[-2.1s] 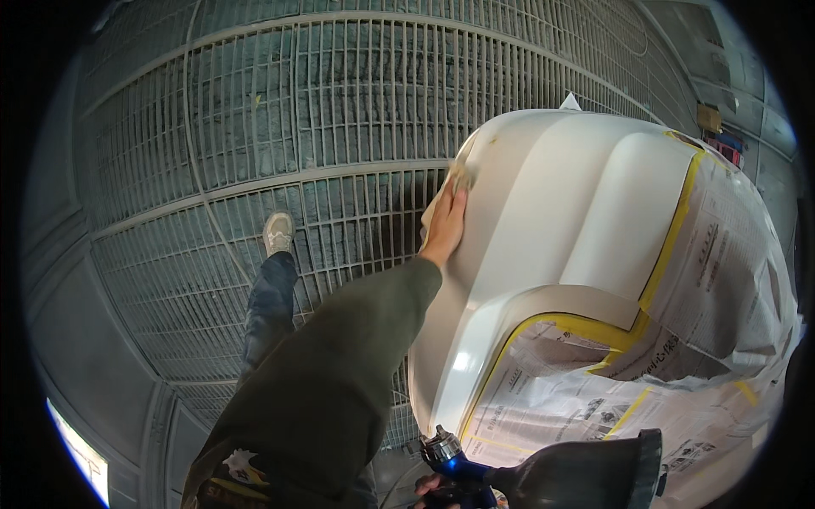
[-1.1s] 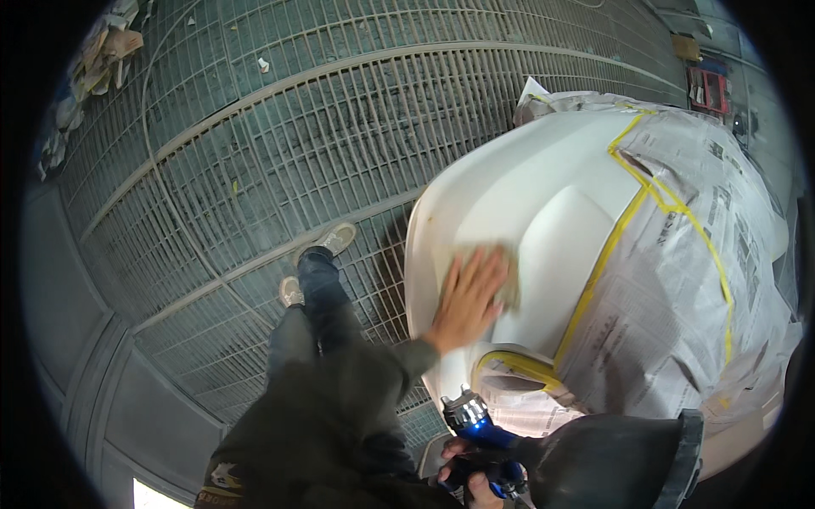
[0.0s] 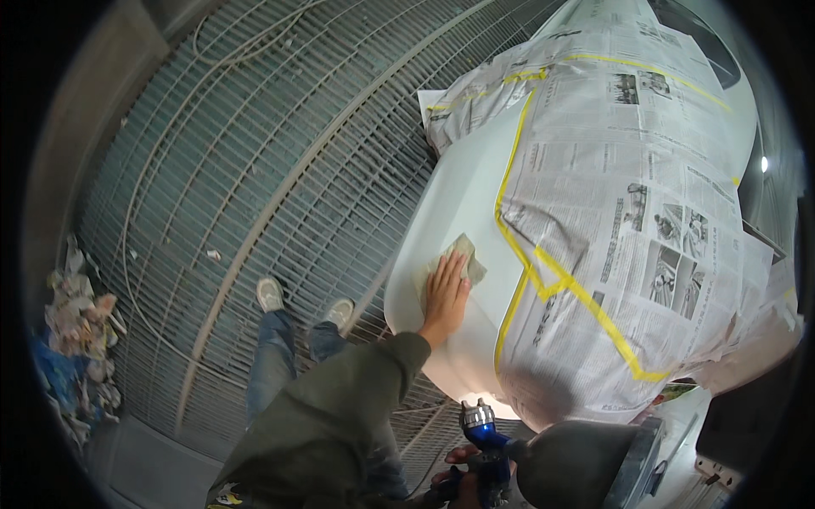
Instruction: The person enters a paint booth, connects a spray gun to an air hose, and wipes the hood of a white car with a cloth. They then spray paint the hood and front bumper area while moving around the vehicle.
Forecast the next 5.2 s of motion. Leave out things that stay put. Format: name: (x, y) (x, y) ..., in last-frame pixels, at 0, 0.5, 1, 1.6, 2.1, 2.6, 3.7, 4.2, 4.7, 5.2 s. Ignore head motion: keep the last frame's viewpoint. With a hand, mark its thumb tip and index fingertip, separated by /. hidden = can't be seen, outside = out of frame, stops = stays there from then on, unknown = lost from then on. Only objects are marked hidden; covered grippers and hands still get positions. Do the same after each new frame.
beige wiping cloth: (461, 261) (470, 186) (488, 125) (482, 187) (417, 288) (408, 270) (447, 246) (430, 293) (402, 282) (427, 340)
blue spray gun with grey cup: (507, 448) (503, 381) (440, 308) (311, 299) (290, 295) (274, 296) (278, 295) (304, 364) (304, 424) (349, 478)
grey air hose: hidden hidden hidden (314, 233) (285, 231) (315, 317) (323, 320) (346, 389) (348, 440) (368, 449)
left hand: (466, 280)/(463, 254) (470, 203)/(466, 191) (495, 128)/(489, 126) (461, 208)/(489, 197) (405, 270)/(398, 295) (402, 252)/(396, 276) (430, 233)/(425, 251) (416, 273)/(414, 283) (394, 262)/(398, 261) (404, 341)/(407, 335)
right hand: (463, 467)/(458, 453) (459, 388)/(456, 374) (396, 270)/(393, 276) (305, 269)/(311, 280) (288, 268)/(295, 272) (273, 275)/(280, 276) (274, 274)/(283, 272) (292, 352)/(306, 342) (298, 421)/(305, 408) (349, 480)/(344, 461)

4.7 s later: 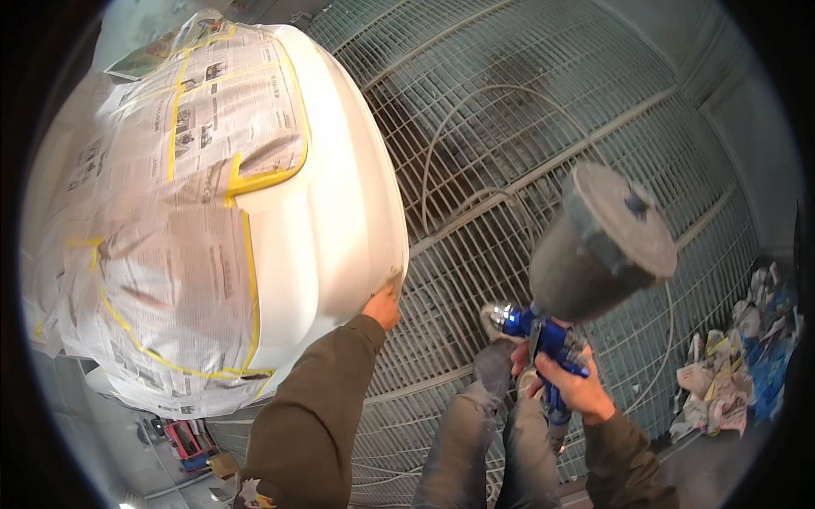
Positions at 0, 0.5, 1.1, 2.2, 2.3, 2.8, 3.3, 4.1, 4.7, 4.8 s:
beige wiping cloth: (391, 282) (381, 220) (646, 360) (723, 344) (706, 359) (643, 372) (591, 352) (587, 376) (582, 372) (582, 371)
blue spray gun with grey cup: (548, 321) (570, 166) hidden hidden hidden hidden (589, 153) (490, 235) (480, 260) (477, 246)
grey air hose: (525, 223) (499, 210) (686, 244) (753, 253) (745, 266) (701, 283) (611, 301) (571, 329) stops
left hand: (389, 314)/(386, 308) (406, 239)/(400, 241) (650, 324)/(642, 325) (728, 293)/(722, 285) (709, 313)/(703, 308) (644, 340)/(639, 338) (592, 321)/(582, 319) (575, 351)/(567, 357) (575, 345)/(566, 350) (575, 343)/(566, 347)
right hand: (537, 361)/(527, 340) (564, 202)/(552, 208) outside unknown

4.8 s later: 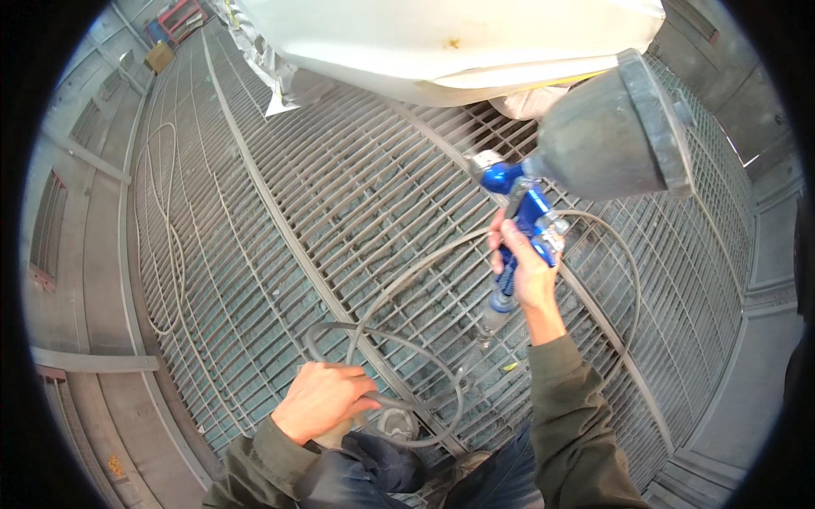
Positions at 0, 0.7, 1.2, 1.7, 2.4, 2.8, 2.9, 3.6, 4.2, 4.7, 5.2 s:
beige wiping cloth: (331, 434) (331, 426) (338, 398) outside outside outside (705, 488) (775, 333) (773, 257) (709, 216) (708, 223)
blue spray gun with grey cup: (525, 181) (537, 159) (678, 145) hidden hidden hidden hidden (716, 41) (709, 30) (692, 80) (678, 81)
grey air hose: (414, 407) (415, 402) (423, 376) hidden hidden hidden hidden (779, 171) (760, 135) (713, 153) (702, 157)
left hand: (378, 409)/(366, 394) (381, 401)/(370, 383) (375, 383)/(366, 363) outside outside (671, 480)/(650, 486) (706, 458)/(690, 470) (763, 319)/(759, 327) (762, 249)/(762, 253) (698, 207)/(696, 205) (696, 212)/(696, 212)
right hand: (502, 224)/(501, 208) (518, 201)/(511, 192) (650, 167)/(645, 157) unknown

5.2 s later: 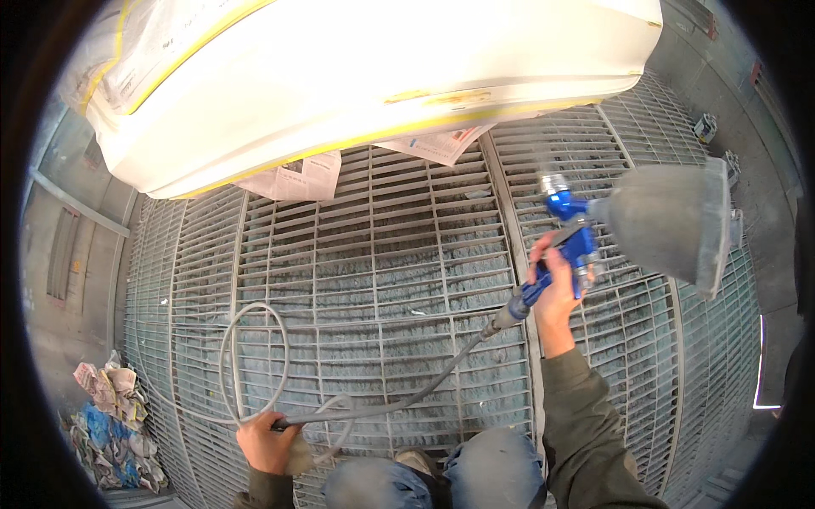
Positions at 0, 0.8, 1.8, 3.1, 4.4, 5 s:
beige wiping cloth: (298, 456) (296, 458) outside outside hidden (742, 280)
blue spray gun with grey cup: (583, 216) (595, 199) hidden (725, 108) (725, 80) (672, 106)
grey air hose: (395, 406) (391, 420) outside (751, 353) (794, 209) (731, 210)
left hand: (296, 427)/(279, 420) (293, 432)/(278, 424) (240, 494)/(224, 490) outside unknown
right hand: (551, 248)/(549, 240) (566, 235)/(562, 227) unknown

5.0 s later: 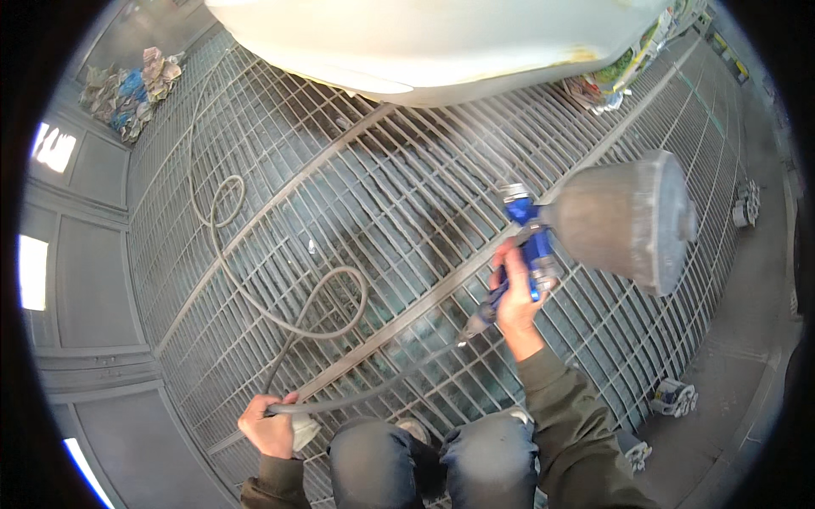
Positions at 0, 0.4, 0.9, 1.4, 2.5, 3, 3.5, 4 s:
beige wiping cloth: (303, 431) (295, 424) (307, 427) (374, 423) (452, 414) (388, 492) (392, 468) (429, 447)
blue spray gun with grey cup: (537, 223) (495, 204) (669, 193) (631, 183) (693, 113) (656, 89) (676, 58) (735, 69)
grey air hose: (369, 393) (352, 398) (411, 412) (489, 360) (626, 333) (587, 484) (586, 474) (637, 433)
left hand: (292, 397)/(278, 406) (288, 393)/(271, 401) (307, 393)/(287, 395) (357, 389)/(344, 394) (427, 365)/(411, 380) (353, 459)/(343, 477) (350, 433)/(340, 452) (400, 398)/(379, 424)
right hand: (511, 248)/(508, 246) (476, 230)/(472, 230) (652, 223)/(637, 206) (610, 207)/(599, 201) (687, 139)/(679, 136) (673, 159)/(643, 113) (684, 127)/(664, 104) (732, 114)/(723, 105)

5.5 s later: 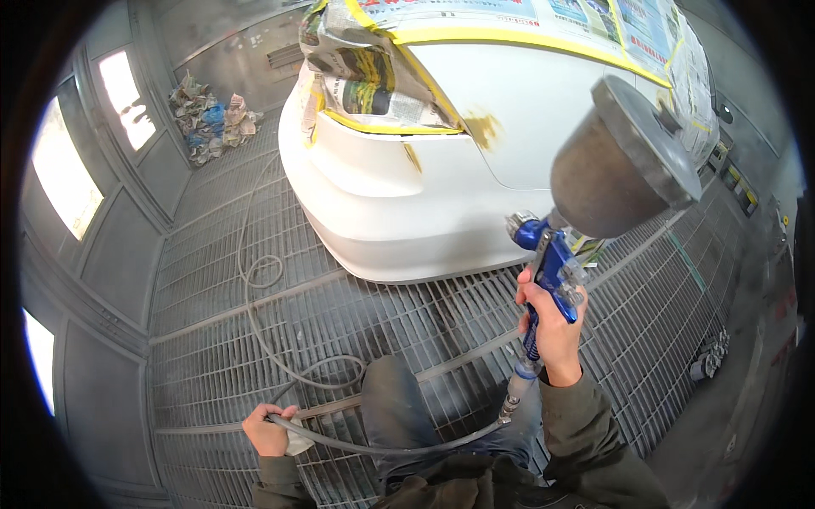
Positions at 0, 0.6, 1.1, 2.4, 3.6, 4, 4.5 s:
beige wiping cloth: (298, 439) (301, 439) (320, 435) hidden hidden hidden hidden
blue spray gun with grey cup: (553, 235) (587, 208) (640, 188) (737, 212) (719, 133) (709, 127) (726, 140)
grey air hose: (395, 452) (409, 462) (431, 441) (560, 447) (703, 332) (723, 352) (705, 303)
left hand: (295, 409)/(280, 416) (301, 406)/(286, 415) (321, 403)/(304, 411) (356, 454)/(345, 443) (542, 492)/(533, 495) (541, 502)/(533, 504) (565, 476)/(547, 489)
right hand: (527, 287)/(520, 277) (569, 260)/(556, 246) (612, 229)/(605, 224) (730, 230)/(721, 221) (724, 143)/(713, 137) (723, 141)/(711, 136) (727, 153)/(721, 150)

